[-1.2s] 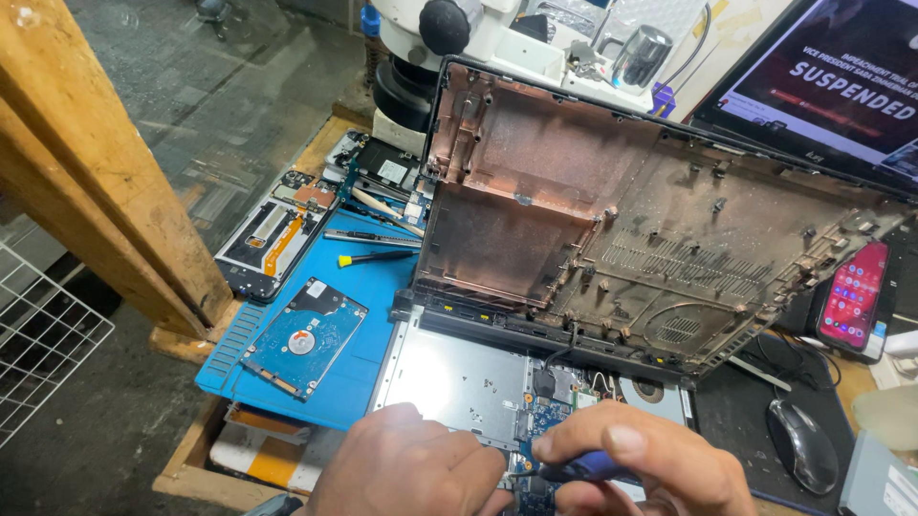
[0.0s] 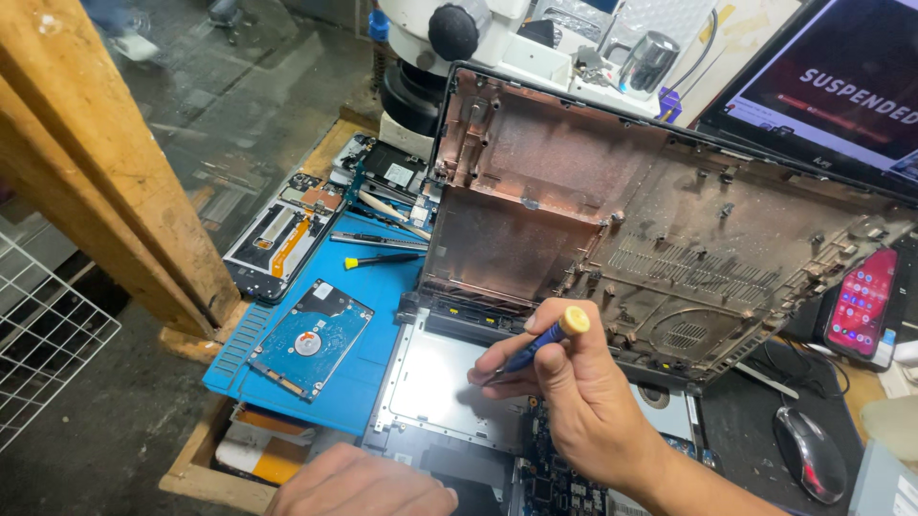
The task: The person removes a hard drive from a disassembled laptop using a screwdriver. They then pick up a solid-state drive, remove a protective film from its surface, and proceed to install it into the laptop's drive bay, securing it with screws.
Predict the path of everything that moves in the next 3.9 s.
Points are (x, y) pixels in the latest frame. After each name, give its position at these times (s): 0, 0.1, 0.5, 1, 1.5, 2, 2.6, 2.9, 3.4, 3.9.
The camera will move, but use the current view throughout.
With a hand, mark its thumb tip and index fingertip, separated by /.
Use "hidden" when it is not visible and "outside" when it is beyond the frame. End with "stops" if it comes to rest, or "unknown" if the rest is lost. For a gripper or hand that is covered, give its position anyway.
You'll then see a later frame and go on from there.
blue screwdriver with yellow cap: (535, 347) (527, 347) (521, 347) (574, 370) (565, 373) (608, 457) (577, 498) (584, 504) (575, 501) (634, 495)
silver metal drive bracket: hidden hidden hidden (454, 503) (455, 490) (460, 488) (472, 489) (472, 489) (468, 489) (462, 490)
left hand: outside/(439, 503) outside/(434, 499) outside/(434, 501) (455, 510)/(449, 468) (463, 502)/(434, 473) (467, 500)/(458, 450) (464, 491)/(458, 464) (458, 489)/(458, 464) (461, 496)/(457, 470) (472, 507)/(456, 471)
right hand: (548, 347)/(528, 328) (539, 343)/(523, 330) (535, 338)/(520, 328) (552, 394)/(602, 329) (544, 395)/(587, 342) (678, 401)/(552, 430) (663, 462)/(512, 476) (627, 483)/(515, 474) (612, 482)/(529, 475) (709, 442)/(586, 468)

